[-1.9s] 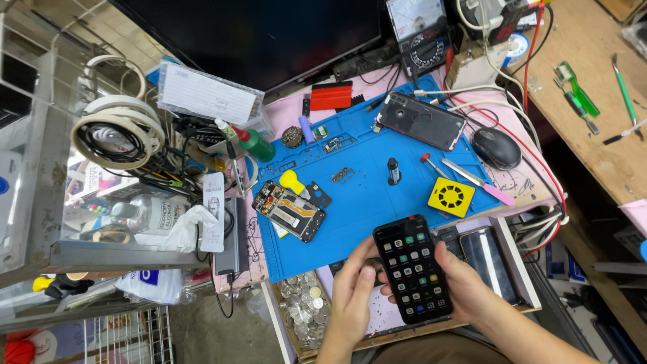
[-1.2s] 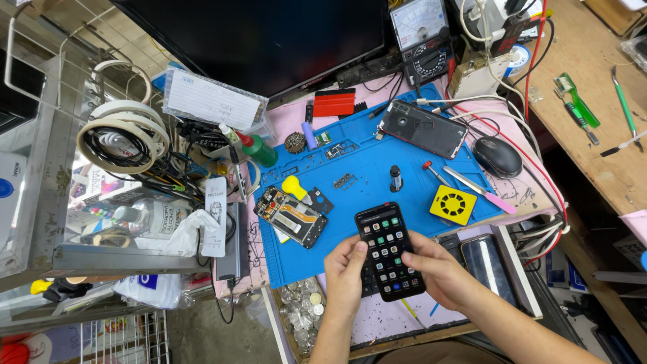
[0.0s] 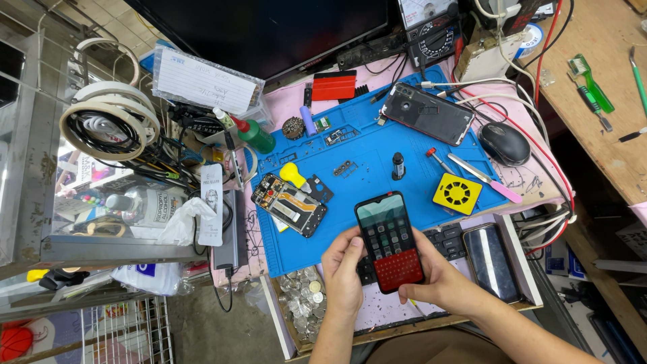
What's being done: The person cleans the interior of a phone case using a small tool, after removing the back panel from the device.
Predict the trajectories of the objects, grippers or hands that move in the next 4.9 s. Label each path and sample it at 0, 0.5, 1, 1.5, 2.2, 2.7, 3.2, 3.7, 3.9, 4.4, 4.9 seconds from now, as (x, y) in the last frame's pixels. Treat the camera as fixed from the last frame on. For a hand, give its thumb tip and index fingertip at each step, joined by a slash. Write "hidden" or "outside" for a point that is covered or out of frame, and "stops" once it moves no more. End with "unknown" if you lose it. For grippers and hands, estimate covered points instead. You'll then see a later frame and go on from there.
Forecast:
black smartphone: (389, 243) (390, 240) (370, 251) (394, 276) (393, 283) (373, 279) (368, 259) (378, 261) (372, 272) (377, 275) (380, 276)
yellow and blue box with fan grille: (457, 194) (457, 194) (457, 194) (457, 194) (457, 194) (457, 194) (570, 117) (605, 91) (632, 86) stops
left hand: (357, 239)/(368, 226) (367, 245)/(368, 221) (371, 248)/(368, 212) (381, 261)/(373, 235) (390, 266)/(378, 242) (358, 250)/(357, 233) (347, 241)/(345, 219) (355, 246)/(351, 215) (350, 247)/(351, 215) (353, 245)/(359, 218) (356, 247)/(362, 221)
right hand: (399, 293)/(395, 225) (399, 294)/(398, 227) (390, 310)/(382, 271) (402, 262)/(394, 239) (403, 265)/(392, 251) (442, 221)/(457, 173) (548, 138)/(580, 109) (587, 112)/(617, 89) (587, 125)/(595, 110) (400, 294)/(389, 258) (403, 308)/(401, 260)

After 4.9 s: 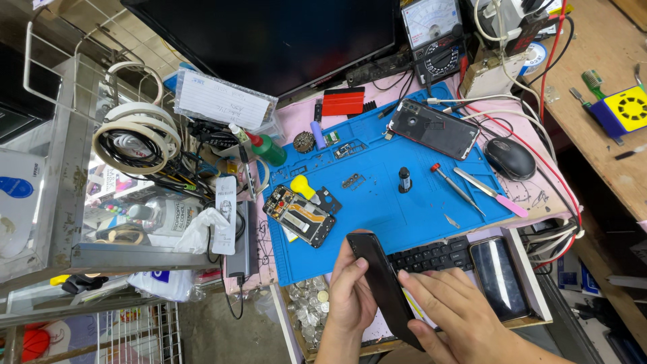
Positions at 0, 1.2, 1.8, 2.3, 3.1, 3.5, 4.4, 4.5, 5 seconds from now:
black smartphone: (385, 290) (391, 294) (387, 289) (388, 289) (391, 259) (395, 264) (395, 273) (397, 276) (414, 289)
left hand: (363, 261)/(369, 236) (367, 268)/(368, 238) (361, 264)/(360, 237) (364, 263)/(364, 238) (366, 265)/(355, 221) (371, 283)/(359, 222) (394, 279)/(363, 228) (387, 281)/(365, 229) (391, 288)/(377, 237)
right hand: (408, 323)/(406, 275) (410, 314)/(407, 285) (407, 303)/(402, 275) (410, 304)/(405, 276) (399, 312)/(406, 246) (401, 312)/(401, 249) (417, 320)/(398, 264) (420, 324)/(398, 269) (437, 295)/(404, 268)

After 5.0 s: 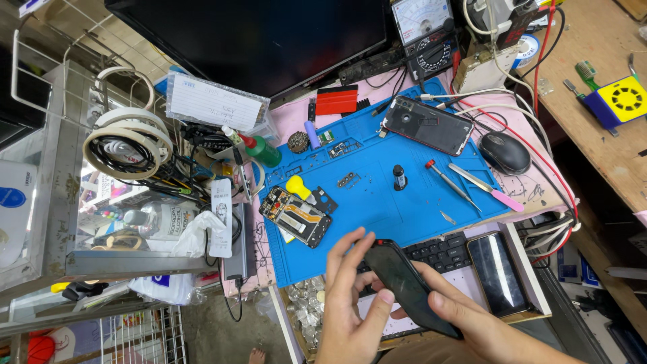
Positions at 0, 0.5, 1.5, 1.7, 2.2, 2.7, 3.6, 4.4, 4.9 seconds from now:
black smartphone: (409, 288) (415, 294) (420, 293) (415, 306) (390, 260) (366, 252) (362, 255) (384, 271) (387, 268)
left hand: (386, 288)/(370, 236) (392, 297)/(384, 243) (393, 291)/(386, 243) (387, 280)/(384, 244) (383, 267)/(386, 239) (348, 239)/(364, 245) (347, 250)/(358, 243) (367, 261)/(379, 263) (367, 255)/(369, 255)
right hand: (433, 294)/(400, 266) (436, 280)/(393, 263) (439, 272)/(391, 262) (432, 274)/(387, 284) (412, 266)/(391, 231) (398, 297)/(378, 260) (398, 296)/(384, 264) (403, 266)/(397, 228) (418, 244)/(407, 234)

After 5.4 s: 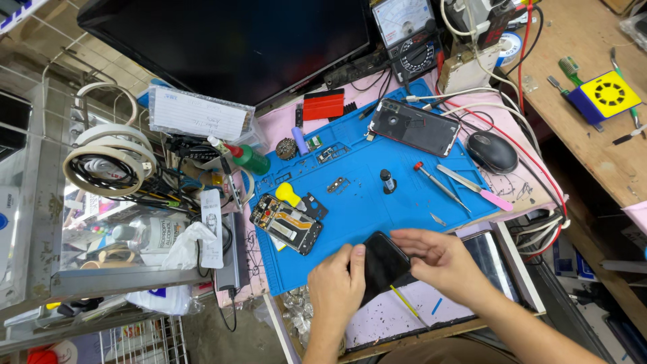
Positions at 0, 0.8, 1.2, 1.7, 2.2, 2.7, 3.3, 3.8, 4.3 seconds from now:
black smartphone: (376, 268) (372, 249) (370, 247) (364, 241) (286, 255) (321, 261) (330, 256) (329, 246) (329, 246)
black phone back cover: hidden hidden hidden (391, 252) (402, 231) (414, 224) (412, 222) (413, 233) (412, 251)
left hand: (361, 246)/(354, 262) (392, 281)/(407, 231) (383, 273)/(405, 245) (368, 287)/(384, 249) (295, 288)/(236, 262) (328, 291)/(283, 268) (335, 288)/(290, 270) (355, 280)/(343, 261) (381, 279)/(382, 267)
right hand: (414, 266)/(395, 227) (414, 259)/(398, 230) (415, 254)/(399, 236) (416, 246)/(403, 232) (453, 234)/(438, 219) (464, 224)/(449, 209) (458, 218)/(454, 206) (466, 228)/(463, 214) (468, 242)/(463, 223)

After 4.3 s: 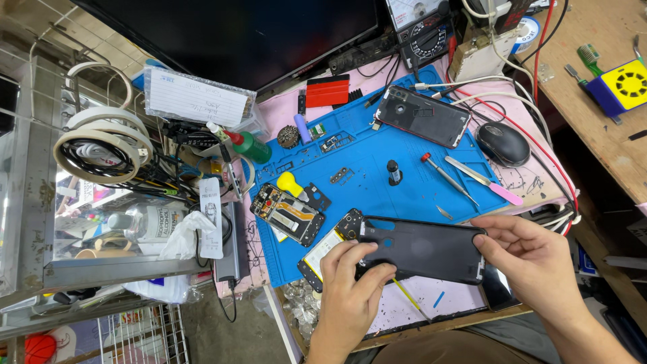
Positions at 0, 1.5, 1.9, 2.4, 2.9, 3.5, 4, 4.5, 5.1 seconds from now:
black phone back cover: (422, 251) (438, 286) (443, 290) (444, 296) (446, 298) (445, 297) (431, 278) (421, 271) (422, 258)
left hand: (388, 279)/(390, 267) (382, 309)/(391, 302) (378, 315)/(382, 305) (381, 312)/(391, 311) (391, 321)/(390, 310) (388, 319)/(389, 310) (382, 307)/(387, 295) (385, 295)/(385, 287) (381, 283)/(385, 264)
right hand: (480, 244)/(476, 223) (475, 302)/(472, 263) (481, 308)/(478, 272) (483, 317)/(479, 280) (486, 318)/(483, 281) (482, 318)/(479, 277) (461, 288)/(454, 253) (444, 280)/(436, 250) (443, 264)/(437, 236)

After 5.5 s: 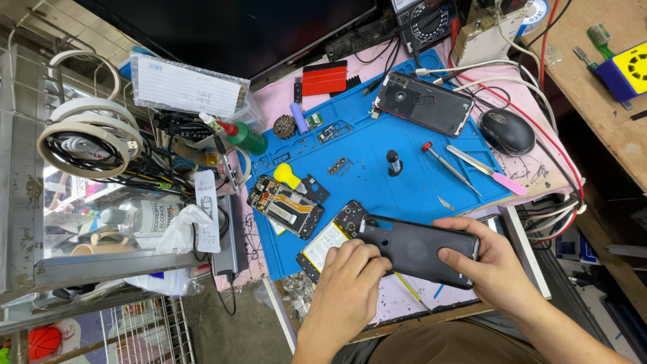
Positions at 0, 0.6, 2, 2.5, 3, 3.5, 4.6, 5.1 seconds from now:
black phone back cover: (420, 251) (420, 254) (414, 219) stops
metal tweezers with pink handle: (487, 171) (487, 171) (487, 171) (482, 176) (483, 186) (420, 280) (410, 285) (416, 293)
left hand: (377, 279)/(386, 265) (389, 269)/(386, 266) (349, 257)/(350, 247) (348, 270)/(348, 257) (372, 288)/(369, 274) (380, 288)/(384, 275) (410, 294)/(410, 291) (393, 288)/(394, 276)
right hand: (442, 254)/(435, 228) (439, 255)/(434, 228) (444, 228)/(459, 194) (490, 189)/(494, 174) (494, 208)/(492, 193) (433, 290)/(423, 289) (433, 298)/(425, 292) (438, 305)/(429, 300)

